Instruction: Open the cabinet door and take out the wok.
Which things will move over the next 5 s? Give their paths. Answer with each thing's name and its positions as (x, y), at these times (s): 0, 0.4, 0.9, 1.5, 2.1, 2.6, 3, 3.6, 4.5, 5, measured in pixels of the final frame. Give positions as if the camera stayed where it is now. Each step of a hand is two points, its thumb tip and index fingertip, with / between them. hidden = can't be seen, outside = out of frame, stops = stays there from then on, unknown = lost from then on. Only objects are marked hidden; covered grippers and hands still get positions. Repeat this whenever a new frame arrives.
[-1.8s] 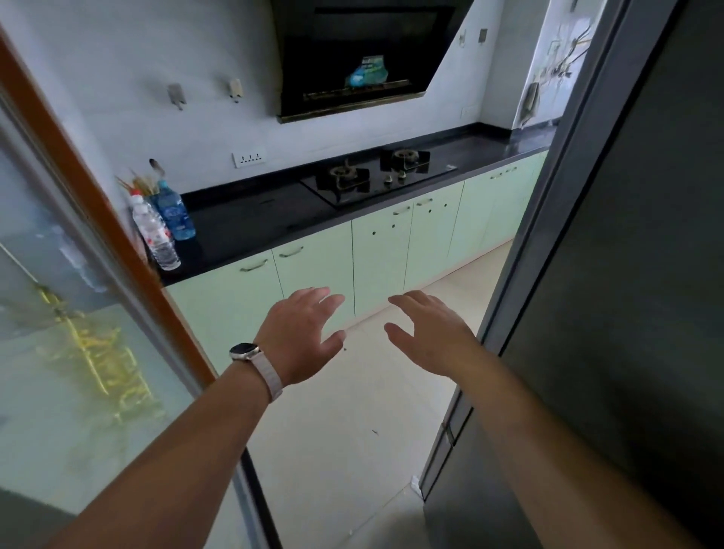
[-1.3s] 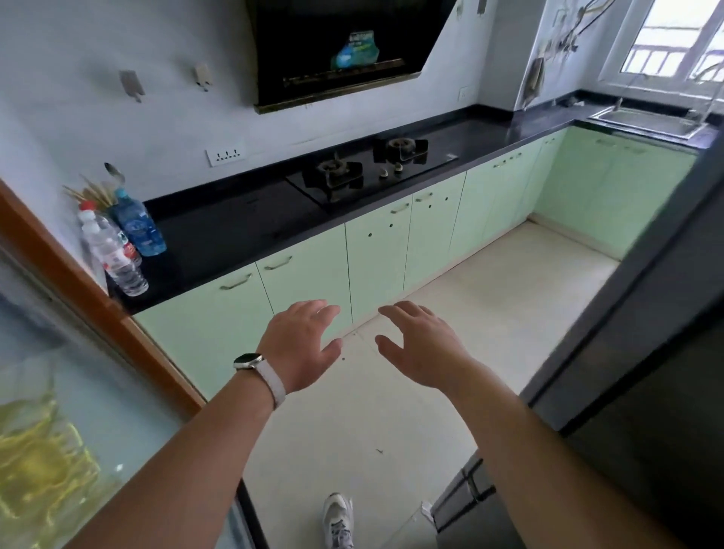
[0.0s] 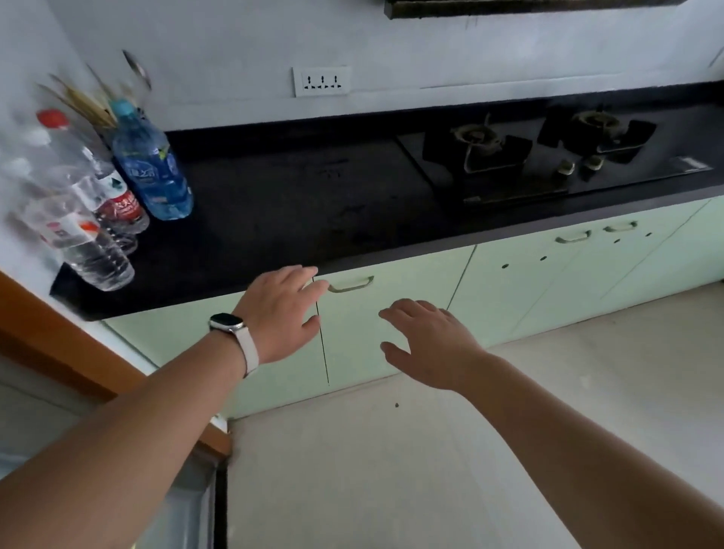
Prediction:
light green cabinet door: (382, 319) (382, 319) (386, 323) (387, 333) (416, 358) (440, 383) (454, 387) (486, 375) (464, 344) (464, 344)
left hand: (316, 314)/(321, 282) (303, 291)/(308, 263) (306, 278)/(310, 251) (301, 276)/(307, 255) (302, 273)/(307, 252) (300, 271)/(306, 250) (304, 272)/(307, 247) (296, 265)/(300, 238) (308, 274)/(309, 248) (307, 271)/(310, 248)
right hand: (383, 341)/(381, 309) (360, 321)/(359, 295) (347, 308)/(344, 287) (357, 326)/(354, 312) (418, 379)/(425, 374) (459, 408)/(455, 373) (478, 409)/(484, 393) (564, 407)/(559, 384) (435, 331)/(436, 309) (387, 301)/(388, 277)

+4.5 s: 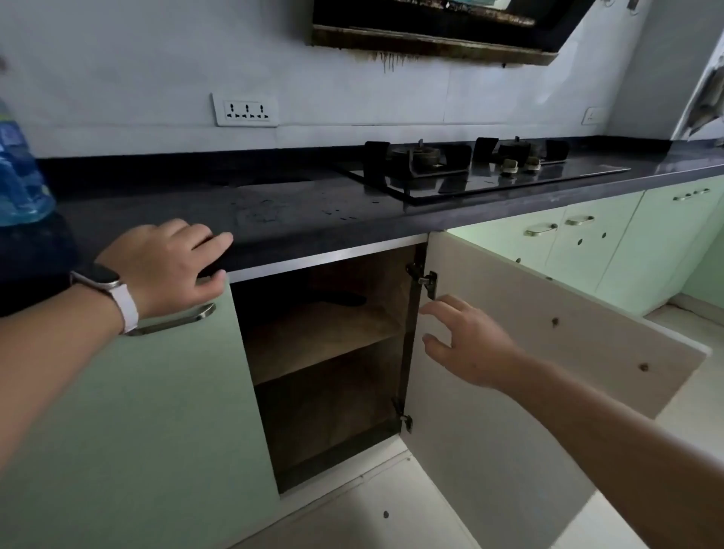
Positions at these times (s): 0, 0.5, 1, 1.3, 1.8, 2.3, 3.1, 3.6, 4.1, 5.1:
black wok with long handle: (277, 297) (277, 297) (277, 297) (271, 291) (286, 295) (308, 304) (296, 298) (313, 306) stops
right hand: (421, 332)/(415, 304) (347, 324)/(343, 295) (327, 319)/(314, 294) (333, 312)/(312, 296) (360, 351)/(349, 331) (376, 372)/(376, 358) (342, 364)/(338, 361) (353, 393)/(346, 368) (343, 375)/(338, 372) (334, 365)/(332, 368)

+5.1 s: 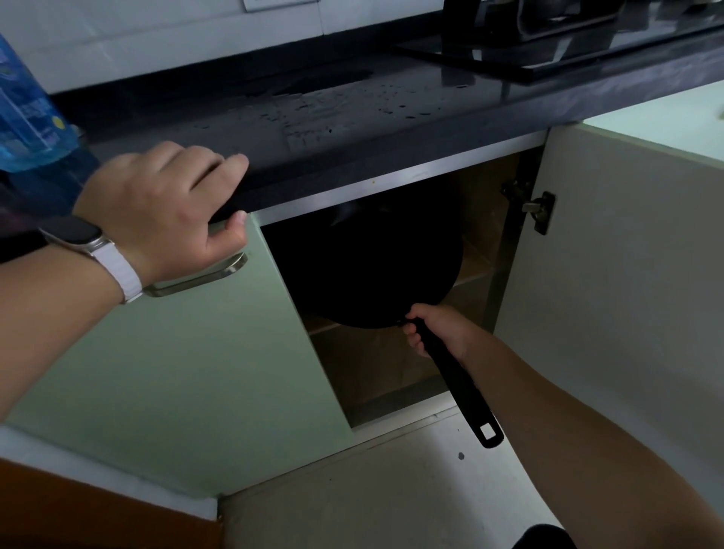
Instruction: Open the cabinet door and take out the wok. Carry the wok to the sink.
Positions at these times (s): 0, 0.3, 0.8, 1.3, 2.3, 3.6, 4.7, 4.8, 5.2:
black wok with long handle: (373, 255) (372, 258) (406, 289) (433, 347) (502, 423) hidden hidden hidden hidden
left hand: (234, 200)/(232, 149) (235, 199)/(230, 150) (238, 202)/(230, 151) (235, 209)/(227, 158) (306, 415)/(316, 405) unknown
right hand: (403, 317)/(401, 321) (404, 326)/(404, 330) (436, 365)/(437, 371) (487, 460)/(492, 469) outside unknown

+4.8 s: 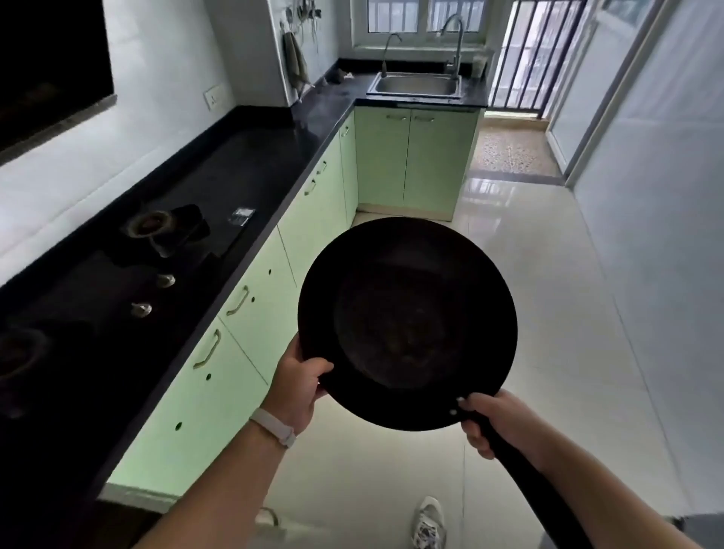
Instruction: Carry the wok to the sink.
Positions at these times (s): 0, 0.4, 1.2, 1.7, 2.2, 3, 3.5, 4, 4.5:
black wok with long handle: (407, 324) (490, 250) (448, 148) (450, 121) (459, 92) (433, 77) (425, 66) (421, 65) (419, 70)
left hand: (330, 368)/(331, 326) (416, 281)/(417, 248) (398, 171)/(400, 154) (407, 138)/(408, 123) (425, 107)/(425, 97) (405, 90)/(406, 83) (399, 78)/(402, 70) stops
right hand: (462, 409)/(466, 418) (533, 328)/(538, 332) (470, 195)/(471, 193) (467, 161)/(470, 157) (479, 121)/(483, 116) (449, 95)/(451, 91) (439, 83)/(440, 78) stops

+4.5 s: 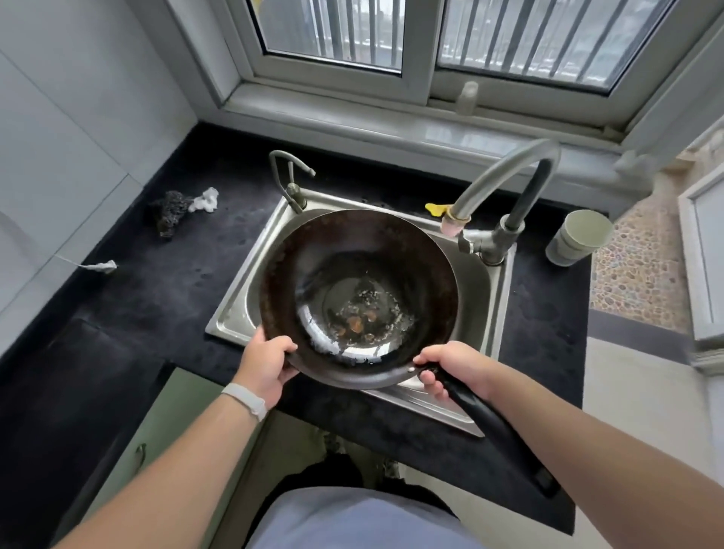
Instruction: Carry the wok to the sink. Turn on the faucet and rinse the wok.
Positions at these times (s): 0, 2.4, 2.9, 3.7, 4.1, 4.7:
black wok with long handle: (360, 300) (374, 286) (370, 287) (368, 274) (365, 248) (403, 222)
right hand: (417, 365)/(422, 367) (420, 345)/(424, 349) (418, 346)/(420, 350) (418, 332)/(423, 336) (422, 306)/(425, 312) (461, 292)/(459, 297)

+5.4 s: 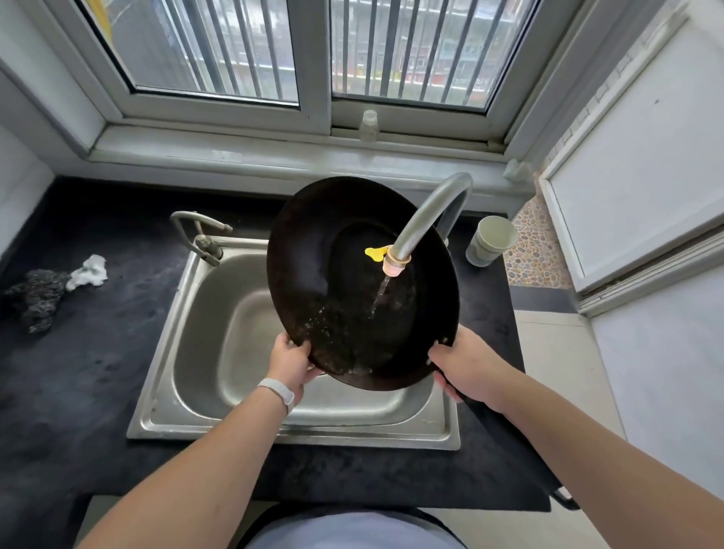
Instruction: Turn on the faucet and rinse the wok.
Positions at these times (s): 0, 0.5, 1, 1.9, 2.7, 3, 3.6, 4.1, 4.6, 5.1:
black wok with long handle: (363, 283) (336, 286) (297, 284) (288, 358) (358, 376) (374, 381) (414, 398) (446, 389) (446, 401) (373, 392)
left hand: (307, 339)/(306, 329) (261, 344)/(262, 321) (230, 358)/(224, 334) (201, 418)/(211, 403) (265, 410)/(271, 392) (296, 359)/(303, 326) (342, 337)/(360, 317) (377, 308)/(397, 302) (370, 326)/(393, 318) (300, 326)/(325, 310)
right hand: (436, 350)/(434, 357) (407, 350)/(412, 365) (375, 331)/(380, 339) (365, 390)/(371, 395) (424, 442)/(432, 448) (432, 468)/(438, 472) (436, 515)/(440, 536) (460, 516)/(454, 526) (470, 527)/(466, 545) (410, 497)/(412, 523)

